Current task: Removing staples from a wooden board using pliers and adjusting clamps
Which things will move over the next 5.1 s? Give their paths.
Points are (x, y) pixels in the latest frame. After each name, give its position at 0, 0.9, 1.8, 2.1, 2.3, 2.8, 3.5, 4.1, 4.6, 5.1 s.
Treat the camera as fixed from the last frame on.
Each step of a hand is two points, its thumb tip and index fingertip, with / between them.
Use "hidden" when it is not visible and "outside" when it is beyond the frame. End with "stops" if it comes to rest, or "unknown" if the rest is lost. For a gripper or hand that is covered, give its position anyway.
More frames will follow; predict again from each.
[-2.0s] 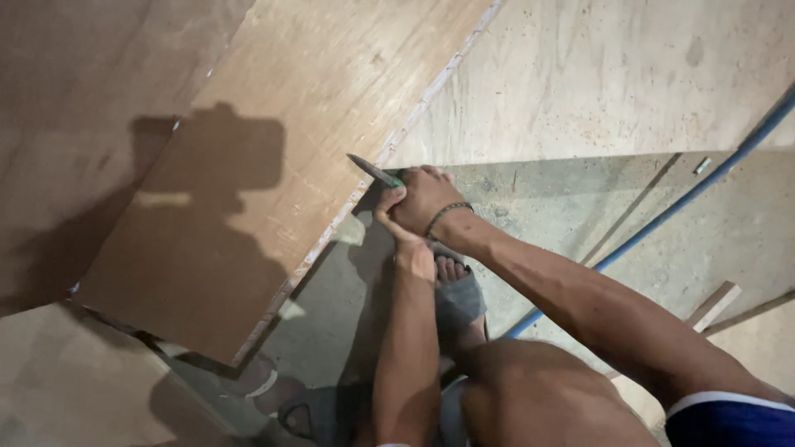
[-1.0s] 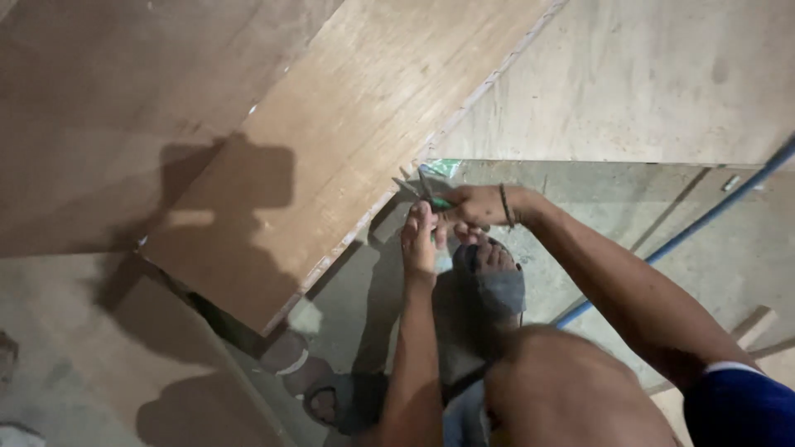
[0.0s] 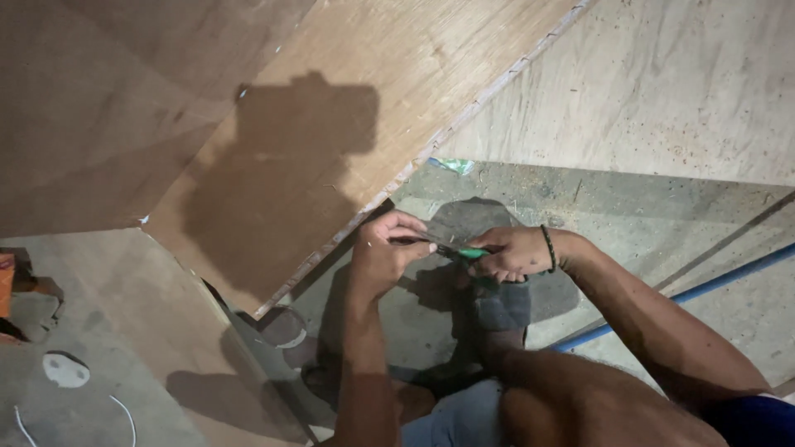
green-handled pliers: (455, 248) (469, 238) (429, 179) (432, 175) (423, 175) (413, 184) (481, 217) (467, 184) (463, 171) (462, 167)
left hand: (434, 253)/(424, 226) (368, 238)/(382, 220) (425, 185)/(417, 188) (430, 180)/(431, 192) (414, 187)/(425, 187) (452, 184)/(455, 158) (423, 247)/(420, 261) (428, 225)/(427, 209) (428, 217)/(428, 204) (442, 183)/(443, 175)
right hand: (477, 269)/(478, 281) (477, 249)/(465, 252) (434, 193)/(441, 208) (434, 199)/(440, 205) (421, 200)/(431, 214) (425, 235)/(435, 235) (506, 249)/(474, 225) (465, 202)/(468, 220) (461, 180)/(468, 205) (499, 172)/(465, 190)

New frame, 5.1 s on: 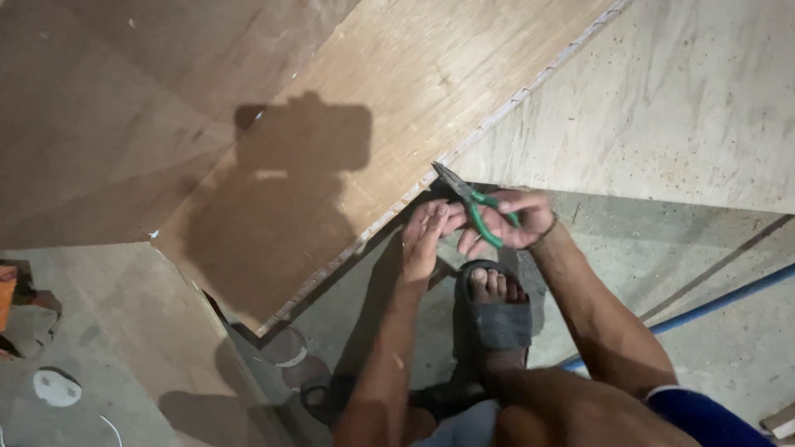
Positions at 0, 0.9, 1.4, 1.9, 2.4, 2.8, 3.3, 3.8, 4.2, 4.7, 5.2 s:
green-handled pliers: (468, 196) (453, 198) (456, 197) (454, 188) (460, 195) (442, 203) (441, 205) (433, 245) (444, 232) (492, 266) (462, 222)
left hand: (448, 210)/(450, 202) (448, 192)/(459, 207) (447, 222)/(434, 214) (507, 173)/(486, 196) (465, 170)/(471, 184) (462, 181)/(461, 217) (476, 192)/(475, 223) (460, 224)/(467, 230) (451, 201)/(454, 201) (438, 254)/(438, 220) (431, 221)/(436, 219)
right hand: (503, 202)/(470, 218) (456, 196)/(460, 213) (452, 228)/(465, 229) (462, 210)/(475, 197) (479, 212)/(475, 203) (457, 247)/(447, 247) (428, 256)/(443, 254) (440, 264)/(454, 285) (452, 261)/(443, 253) (521, 282)/(486, 272) (484, 243)/(451, 225)

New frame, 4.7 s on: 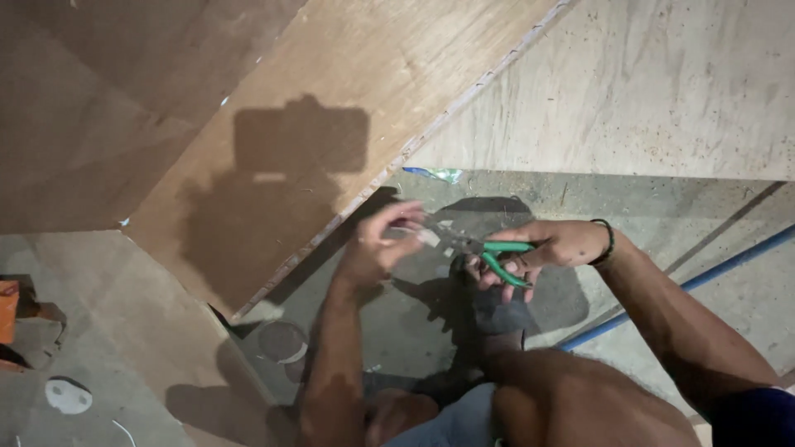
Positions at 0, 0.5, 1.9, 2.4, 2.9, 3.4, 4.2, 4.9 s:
green-handled pliers: (482, 248) (448, 206) (439, 187) (429, 184) (428, 180) (424, 166) (433, 193) (417, 186)
left hand: (424, 241)/(423, 206) (418, 208)/(424, 205) (430, 186)/(434, 187) (470, 193)/(439, 187) (458, 171)/(453, 176) (434, 160)/(449, 162) (388, 236)/(375, 218) (402, 193)/(411, 191)
right hand: (512, 263)/(476, 254) (471, 225)/(438, 210) (460, 215)/(431, 199) (432, 216)/(434, 217) (432, 208)/(443, 187) (459, 169)/(465, 163) (443, 218)/(429, 212) (428, 193)/(429, 219)

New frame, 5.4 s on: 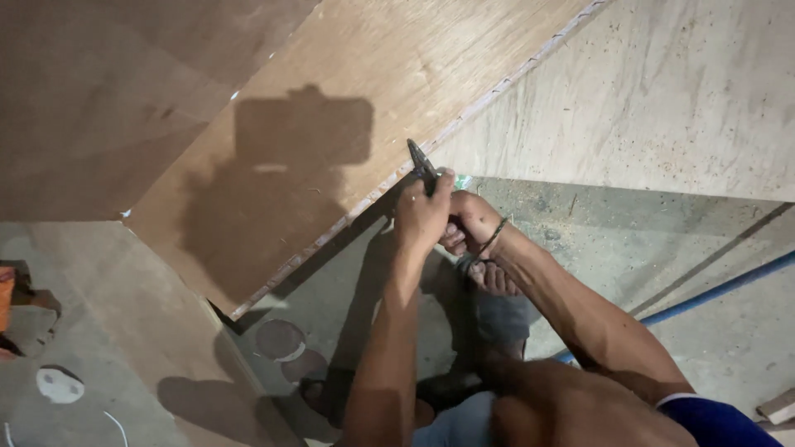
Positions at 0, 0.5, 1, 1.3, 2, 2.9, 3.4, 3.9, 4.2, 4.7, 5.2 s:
green-handled pliers: (427, 173) (440, 165) (434, 154) (437, 145) (478, 256) (454, 166) (462, 156) (465, 144) (472, 138) (473, 100) (491, 48)
light brown plywood board: (352, 109) (352, 109) (352, 109) (352, 109) (352, 109) (352, 109) (352, 109) (352, 109) (352, 109) (375, 102) (366, 117)
left hand: (456, 178)/(446, 203) (480, 179)/(468, 191) (476, 151)/(483, 149) (464, 128)/(473, 147) (377, 213)/(388, 216) (459, 194)/(440, 181) (494, 168)/(489, 172) (492, 150)/(500, 152) (498, 146)/(514, 167) (461, 121)/(485, 100) (419, 124)/(430, 118)
right hand: (432, 205)/(448, 228) (429, 196)/(442, 214) (452, 187)/(471, 184) (470, 156)/(487, 153) (483, 278)/(483, 264) (459, 182)/(468, 203) (453, 183)/(465, 205) (472, 175)/(485, 191) (479, 161)/(501, 171) (504, 116)/(517, 111) (495, 47)/(529, 39)

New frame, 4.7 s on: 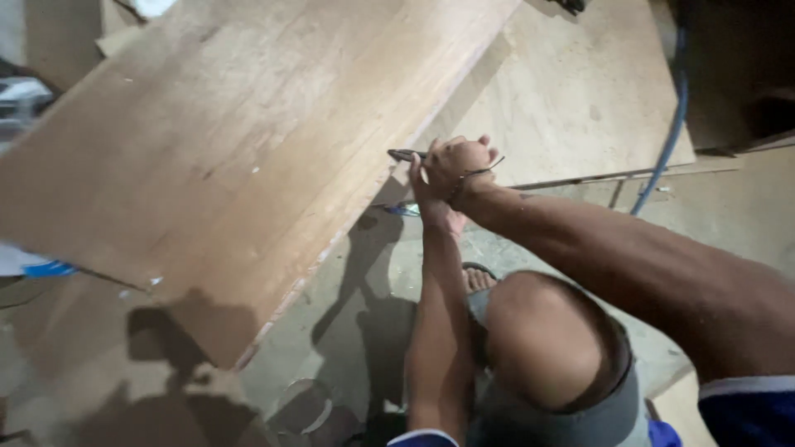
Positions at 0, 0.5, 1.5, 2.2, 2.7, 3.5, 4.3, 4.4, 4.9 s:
green-handled pliers: (414, 156) (418, 119) (429, 238) (428, 221) (432, 213) (425, 220) (425, 209) (427, 205) (383, 114)
light brown plywood board: (342, 174) (342, 177) (359, 187) (372, 179) (370, 185) (365, 187) (362, 186) stops
left hand: (412, 168)/(422, 154) (383, 175)/(387, 173) (366, 249)/(367, 254) (397, 214)/(392, 205) (415, 212)/(408, 199) (405, 197)/(411, 193) (376, 189)/(363, 154) (372, 187)/(356, 154) (384, 180)/(366, 158)
right hand: (438, 164)/(445, 159) (420, 118)/(440, 109) (439, 263)/(430, 262) (430, 234)/(434, 244) (434, 212)/(441, 230) (419, 245)/(434, 243) (439, 224)/(441, 218) (444, 220)/(443, 211) (406, 148)/(414, 143)

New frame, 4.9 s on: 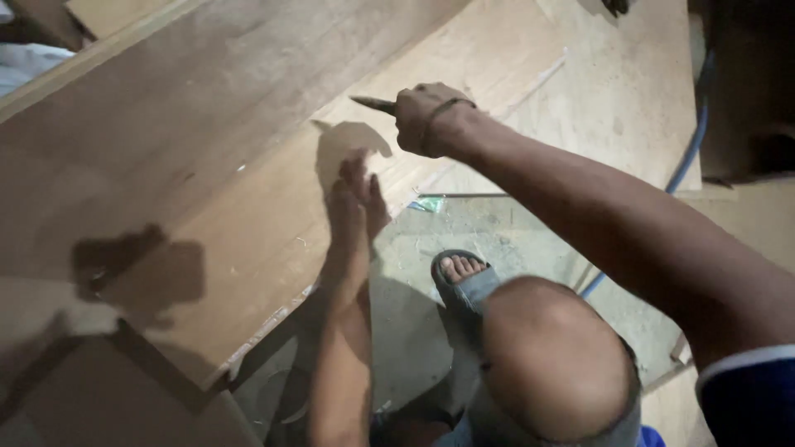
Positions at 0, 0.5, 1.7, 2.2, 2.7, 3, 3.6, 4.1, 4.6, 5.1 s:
green-handled pliers: (388, 107) (480, 251) (458, 222) (441, 220) (456, 218) (467, 224) (436, 234) (434, 230) (433, 235) (427, 262)
light brown plywood board: (354, 174) (357, 192) stops
left hand: (383, 178)/(366, 153) (445, 331)/(428, 314) (456, 245)/(438, 239) (477, 205)/(452, 224) (469, 200)/(466, 217) (480, 206)/(474, 223) (469, 230)/(445, 249) (461, 232)/(442, 254) (473, 227)/(466, 236) (408, 235)/(419, 235)
right hand: (409, 145)/(418, 141) (507, 267)/(484, 262) (466, 235)/(466, 246) (440, 243)/(439, 258) (463, 238)/(458, 237) (495, 247)/(456, 265) (446, 286)/(444, 287) (442, 264)/(445, 274) (433, 266)/(441, 249) (449, 273)/(434, 244)

